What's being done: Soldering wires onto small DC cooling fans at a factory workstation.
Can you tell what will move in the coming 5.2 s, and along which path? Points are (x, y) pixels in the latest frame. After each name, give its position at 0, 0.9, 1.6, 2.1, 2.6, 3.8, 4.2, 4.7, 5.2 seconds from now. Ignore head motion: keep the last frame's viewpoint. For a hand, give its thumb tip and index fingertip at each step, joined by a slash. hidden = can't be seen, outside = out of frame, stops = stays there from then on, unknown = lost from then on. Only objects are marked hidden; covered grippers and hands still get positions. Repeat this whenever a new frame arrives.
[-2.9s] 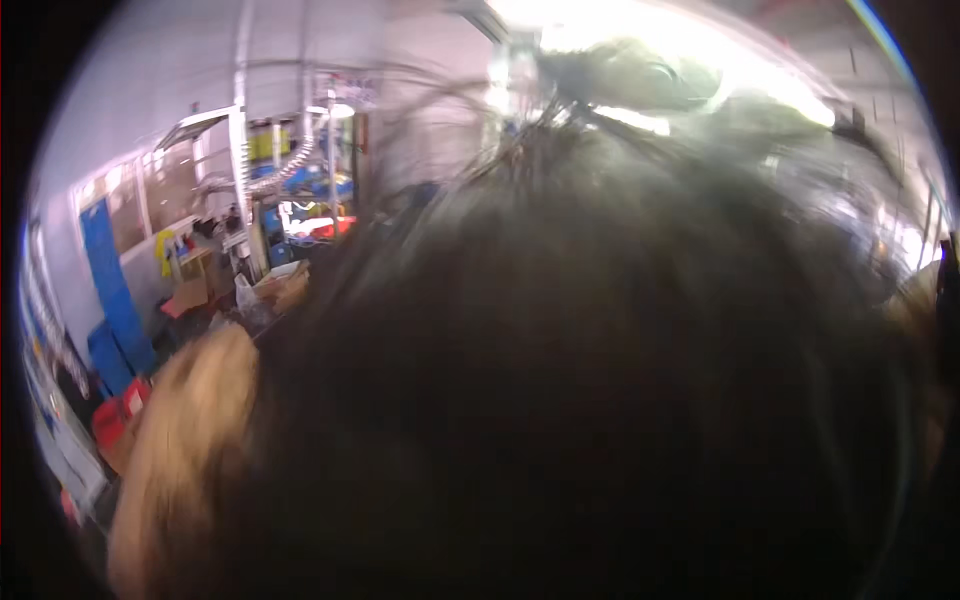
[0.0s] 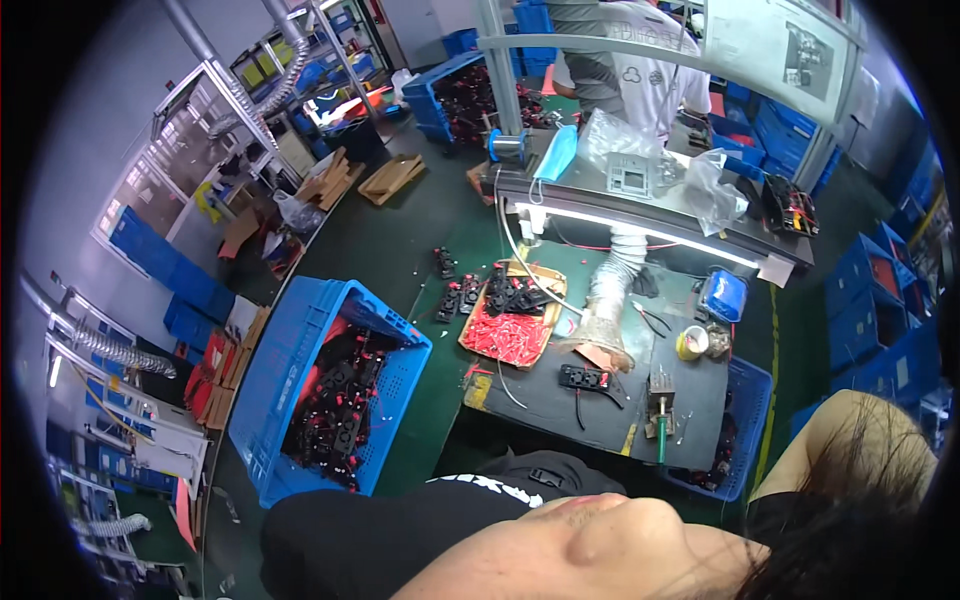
black dual-fan module: (585, 378) (585, 378) (585, 378) (585, 378) (585, 378) (585, 378) (585, 378) (601, 375) (484, 342)
left hand: (376, 541)/(374, 538) (150, 501)/(156, 409) (127, 440)/(126, 412) (520, 444)/(523, 439) (546, 502)/(529, 487) (511, 448)/(485, 433) (522, 452)/(510, 437) (598, 382)/(602, 365) (502, 354)/(480, 342)

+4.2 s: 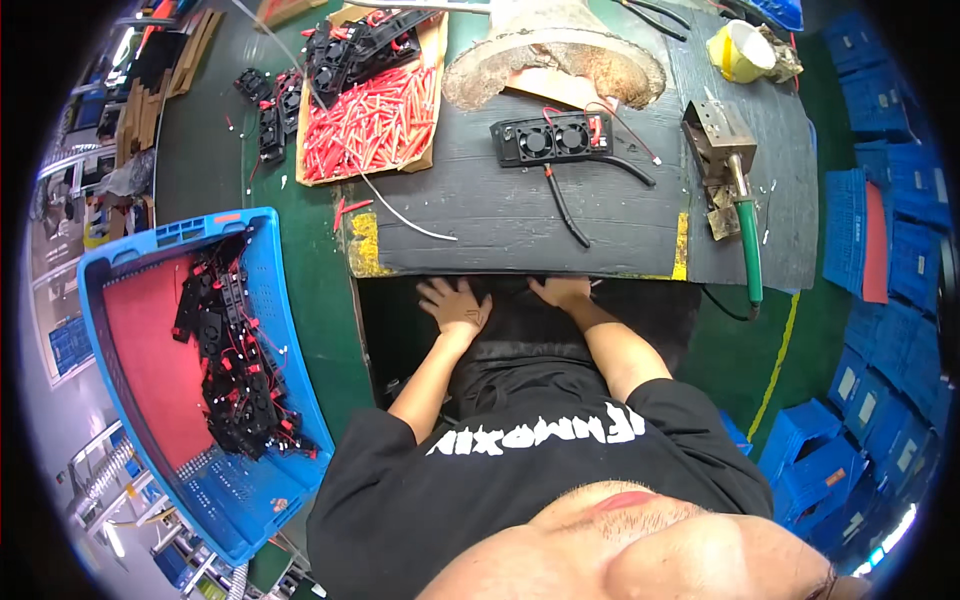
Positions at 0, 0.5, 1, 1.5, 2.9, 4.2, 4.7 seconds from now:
black dual-fan module: (552, 139) (566, 131) (260, 200) (346, 30) (335, 53) (335, 53) hidden
black dual-fan module: hidden hidden hidden hidden (221, 283) (270, 263) (296, 250)
left hand: (491, 295)/(464, 278) (565, 148)/(561, 112) (310, 195)/(253, 205) (358, 42)/(332, 19) (239, 284)/(206, 287) (283, 254)/(245, 257) (327, 259)/(286, 232)
right hand: (529, 279)/(546, 252) (529, 272)/(552, 263) (534, 268)/(554, 264) (539, 276)/(558, 255) (543, 265)/(570, 265) (538, 269)/(563, 271) (539, 269)/(563, 269)

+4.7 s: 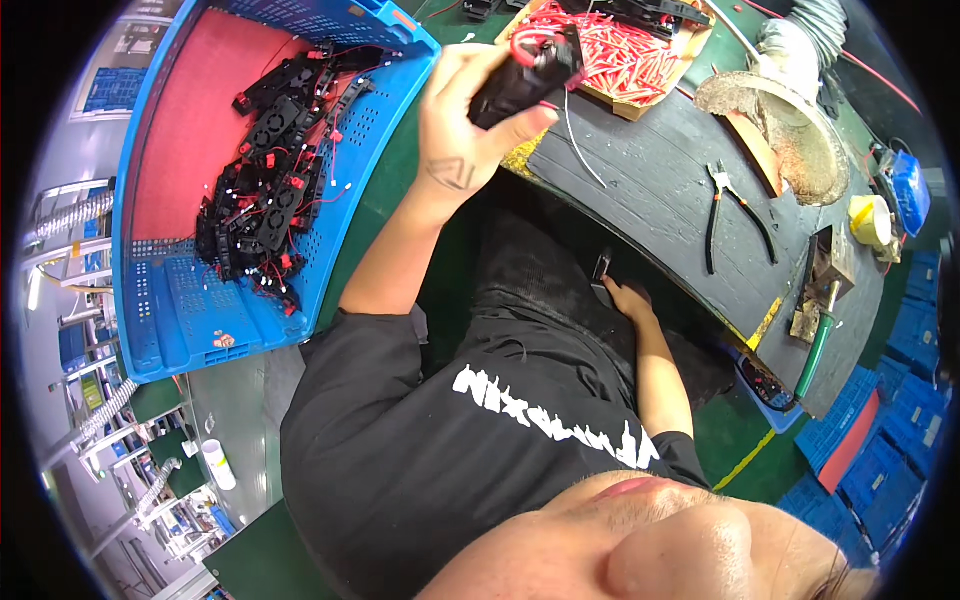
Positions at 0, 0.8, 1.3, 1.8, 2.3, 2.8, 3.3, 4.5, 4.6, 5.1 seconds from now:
black dual-fan module: (526, 76) outside (617, 3) stops
black dual-fan module: (348, 102) (348, 102) (348, 102) (357, 95) (358, 104) (352, 118) (280, 77) (660, 307) (668, 276) (732, 224)
left hand: (548, 108)/(522, 57) (649, 4)/outside (539, 39)/(535, 8) (360, 108)/(334, 95) (364, 125)/(340, 97) (332, 100)/(339, 89) (301, 77)/(294, 73) (626, 289)/(673, 233) (636, 265)/(659, 209) (698, 239)/(694, 153)

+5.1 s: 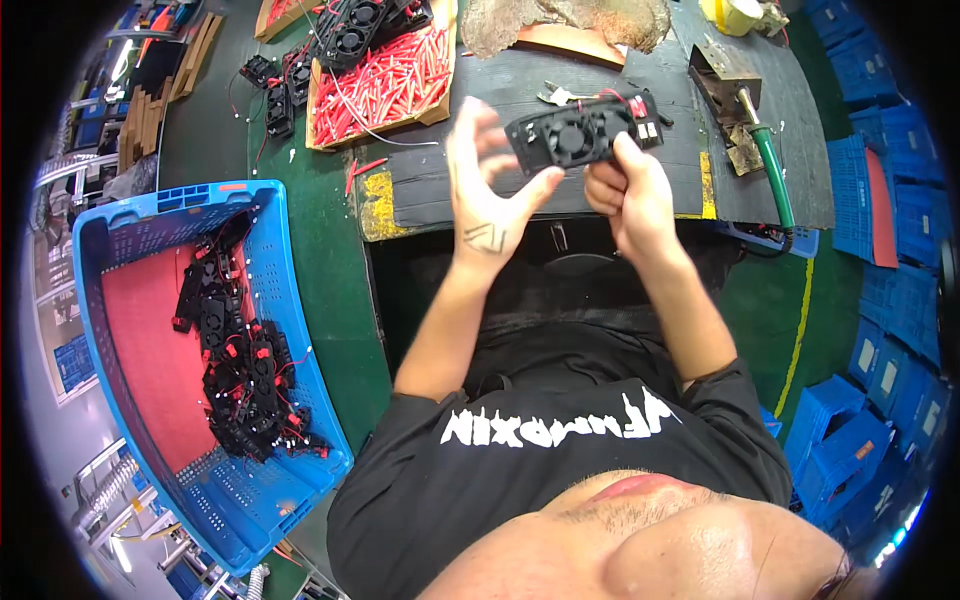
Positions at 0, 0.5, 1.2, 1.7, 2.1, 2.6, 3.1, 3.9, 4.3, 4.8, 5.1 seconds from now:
black dual-fan module: (585, 132) (594, 78) (587, 77) stops
green-handled soldering iron: (762, 141) (762, 141) (762, 141) (763, 145) (800, 167) (798, 219) (738, 174) (726, 161) (722, 161) stops
silver solder wire: (365, 127) (365, 127) (365, 127) (354, 125) (355, 120) (404, 121) (500, 87) (511, 85) (515, 85) stops
left hand: (567, 173)/(503, 102) (587, 101)/(602, 56) (568, 103)/(579, 54) (391, 161)/(404, 137) (402, 134)/(402, 117) (486, 136)/(513, 99) (582, 109)/(589, 98) (593, 106)/(602, 95) (597, 106)/(597, 102) stops
right hand: (612, 136)/(617, 172) (607, 100)/(610, 116) (779, 188)/(767, 170) (757, 180)/(771, 138) (842, 205)/(816, 167) (837, 257)/(812, 216) (782, 204)/(762, 177) (774, 189)/(752, 163) (769, 191)/(748, 164) (764, 199)/(746, 171) (762, 199)/(744, 169)

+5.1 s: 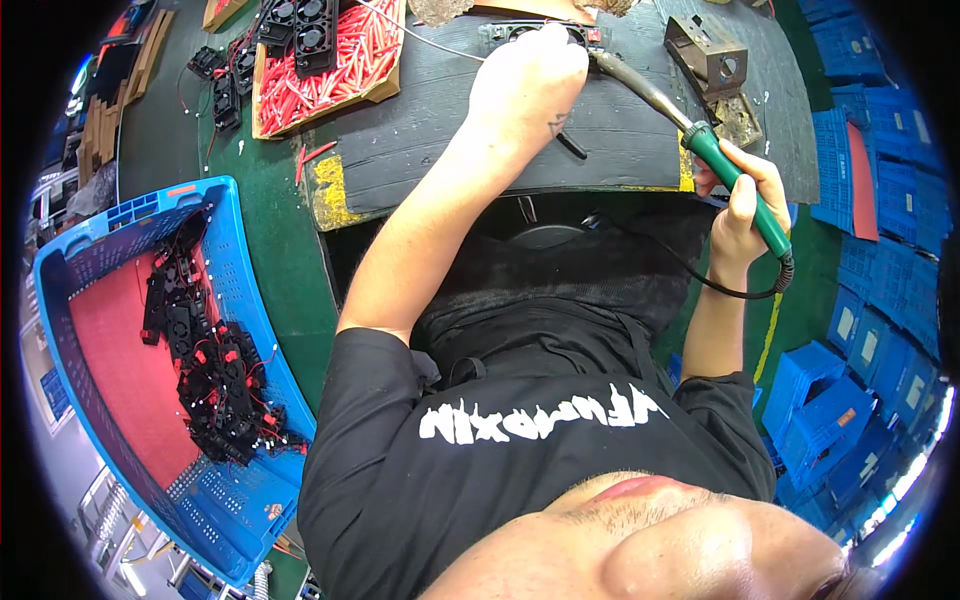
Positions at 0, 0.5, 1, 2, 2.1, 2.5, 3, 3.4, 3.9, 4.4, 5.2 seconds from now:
green-handled soldering iron: (698, 138) (704, 136) (720, 150) (708, 144) (708, 144) (710, 145) (706, 143) (724, 151) (739, 151) (735, 146) (731, 147)
silver solder wire: (474, 57) (446, 82) (457, 52) (463, 46) (464, 47) (469, 46) (468, 47) (377, 112) (243, 135) stops
short red wire piece: hidden hidden hidden hidden hidden hidden hidden hidden hidden (330, 59) (513, 78)
left hand: (566, 72)/(566, 71) (537, 94)/(543, 75) (551, 79)/(560, 69) (560, 77)/(564, 69) (561, 76)/(565, 68) (564, 73)/(566, 69) (564, 74)/(565, 66) (480, 117)/(483, 100) (299, 122)/(296, 101) (365, 59)/(348, 62) (515, 86)/(528, 75)
right hand: (745, 175)/(725, 142) (752, 171)/(729, 138) (765, 189)/(745, 154) (755, 182)/(734, 150) (754, 182)/(733, 150) (755, 185)/(735, 151) (753, 182)/(733, 149) (772, 191)/(745, 155) (780, 186)/(752, 152) (776, 180)/(748, 147) (771, 179)/(743, 148)

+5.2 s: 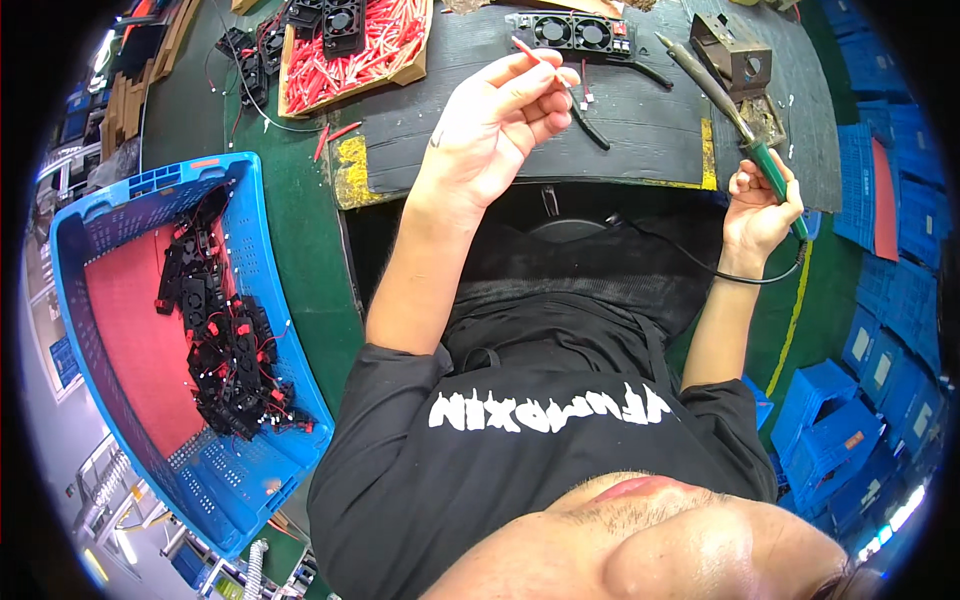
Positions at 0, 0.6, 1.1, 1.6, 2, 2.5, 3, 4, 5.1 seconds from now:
green-handled soldering iron: (754, 147) (745, 153) (728, 142) (726, 141) (725, 140) (722, 141) (726, 140) (732, 138) (734, 140)
short red wire piece: (537, 63) (580, 54) (593, 44) (606, 40) (617, 32) (620, 37) hidden hidden hidden
left hand: (538, 71)/(552, 61) (581, 63)/(588, 45) (591, 26)/(590, 21) (602, 29)/(600, 14) (607, 31)/(605, 17) (618, 31)/(618, 19) (618, 41)/(601, 38) (622, 33)/(617, 25) (617, 37)/(613, 26)
right hand: (793, 181)/(766, 149) (795, 191)/(762, 156) (777, 182)/(750, 149) stops

